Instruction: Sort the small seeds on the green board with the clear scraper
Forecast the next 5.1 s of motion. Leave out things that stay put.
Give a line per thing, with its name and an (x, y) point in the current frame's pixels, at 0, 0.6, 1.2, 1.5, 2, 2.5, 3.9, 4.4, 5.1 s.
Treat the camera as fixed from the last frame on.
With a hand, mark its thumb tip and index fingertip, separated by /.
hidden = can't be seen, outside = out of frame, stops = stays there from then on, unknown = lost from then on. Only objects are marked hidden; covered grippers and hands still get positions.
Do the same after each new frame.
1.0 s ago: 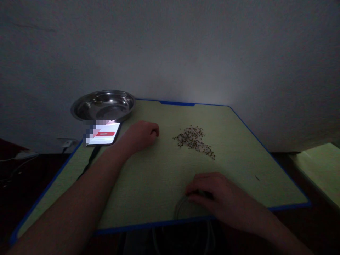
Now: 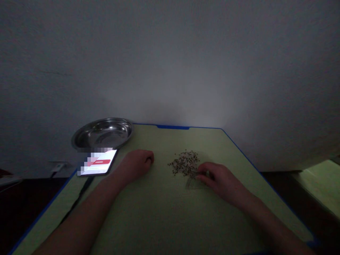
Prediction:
clear semicircular plastic scraper: (197, 182) (183, 157) (195, 173) (190, 175) (212, 186) (217, 199) (211, 202) (210, 201) (196, 196)
pile of small seeds: (185, 164) (182, 163) (186, 168) (186, 168) (189, 171) stops
right hand: (199, 175)/(198, 176) (186, 152)/(183, 152) (199, 167)/(196, 167) (195, 169)/(190, 169) (217, 179)/(213, 179) (216, 191)/(211, 191) (213, 195)/(207, 195) (210, 192)/(204, 191) (199, 189)/(194, 190)

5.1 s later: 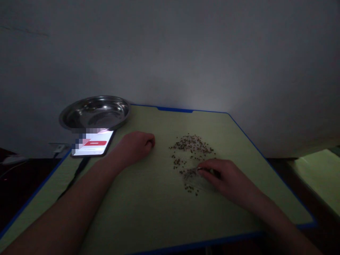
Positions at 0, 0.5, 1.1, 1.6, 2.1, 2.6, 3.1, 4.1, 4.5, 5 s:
clear semicircular plastic scraper: (198, 179) (198, 190) (197, 194) (189, 199) (188, 214) (190, 232) (197, 221) (186, 215) (185, 163) (208, 164)
right hand: (201, 172)/(195, 173) (200, 180)/(192, 180) (197, 184)/(192, 184) (190, 191)/(186, 191) (187, 204)/(184, 205) (188, 221)/(184, 221) (197, 212)/(194, 215) (190, 208)/(188, 211) (186, 158)/(187, 160) (210, 159)/(211, 164)

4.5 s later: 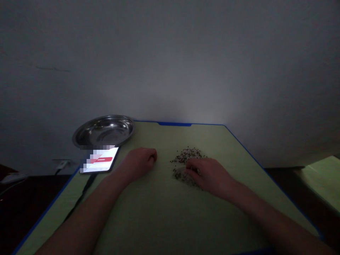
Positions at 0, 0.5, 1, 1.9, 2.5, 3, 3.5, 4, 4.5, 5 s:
clear semicircular plastic scraper: (187, 176) (209, 177) (195, 165) (184, 144) (185, 157) (170, 170) (190, 173) (188, 181) (184, 148) (184, 151)
right hand: (188, 172)/(189, 173) (210, 172)/(212, 177) (197, 160)/(198, 162) (187, 140)/(186, 141) (179, 153)/(178, 153) (167, 169)/(164, 167) (192, 169)/(194, 172) (189, 176)/(190, 177) (187, 146)/(187, 147) (185, 144)/(182, 143)

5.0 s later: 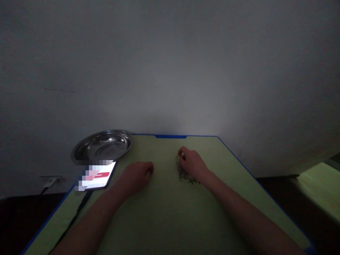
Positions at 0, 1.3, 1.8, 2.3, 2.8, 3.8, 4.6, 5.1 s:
clear semicircular plastic scraper: (181, 164) (203, 163) (221, 181) (207, 198) (217, 199) (197, 208) (188, 182) (184, 190)
pile of small seeds: (188, 176) (193, 172) (194, 174) (192, 180) (190, 182) (189, 177) (190, 184) (188, 181)
right hand: (182, 157)/(178, 155) (203, 158)/(204, 162) (215, 173)/(220, 179) (203, 186)/(207, 193) (213, 190)/(218, 198) (194, 194)/(196, 200) (187, 172)/(191, 178) (182, 184)/(185, 188)

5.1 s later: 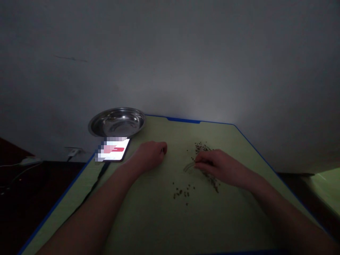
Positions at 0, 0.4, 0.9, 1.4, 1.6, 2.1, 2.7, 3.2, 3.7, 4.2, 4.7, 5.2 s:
clear semicircular plastic scraper: (196, 171) (208, 182) (200, 184) (201, 169) (214, 162) (168, 173) (152, 226) (177, 195) (189, 196) (213, 200) (197, 228) (197, 226)
pile of small seeds: (204, 163) (206, 159) (204, 156) (205, 163) (206, 162) (206, 158) stops
right hand: (195, 166)/(198, 170) (204, 175)/(206, 179) (195, 178)/(199, 183) (200, 162)/(204, 169) (210, 153)/(212, 159) (167, 168)/(170, 168) (151, 225)/(154, 215) (180, 190)/(178, 188) (188, 188)/(189, 191) (210, 190)/(212, 197) (193, 218)/(192, 219) (193, 219)/(193, 220)

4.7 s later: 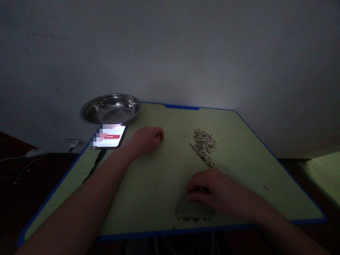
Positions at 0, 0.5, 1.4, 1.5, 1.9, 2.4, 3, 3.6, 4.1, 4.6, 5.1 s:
clear semicircular plastic scraper: (193, 207) (192, 204) (238, 166) (240, 166) (237, 182) (233, 180) (232, 180) (234, 177) (233, 179) (229, 181) (230, 181)
right hand: (188, 198)/(188, 199) (188, 199)/(188, 200) (236, 157)/(237, 164) (239, 157)/(240, 163) (235, 169)/(235, 177) (231, 168)/(232, 175) (228, 167)/(228, 174) (229, 165)/(229, 171) (229, 168)/(229, 174) (226, 170)/(225, 176) (227, 170)/(227, 176)

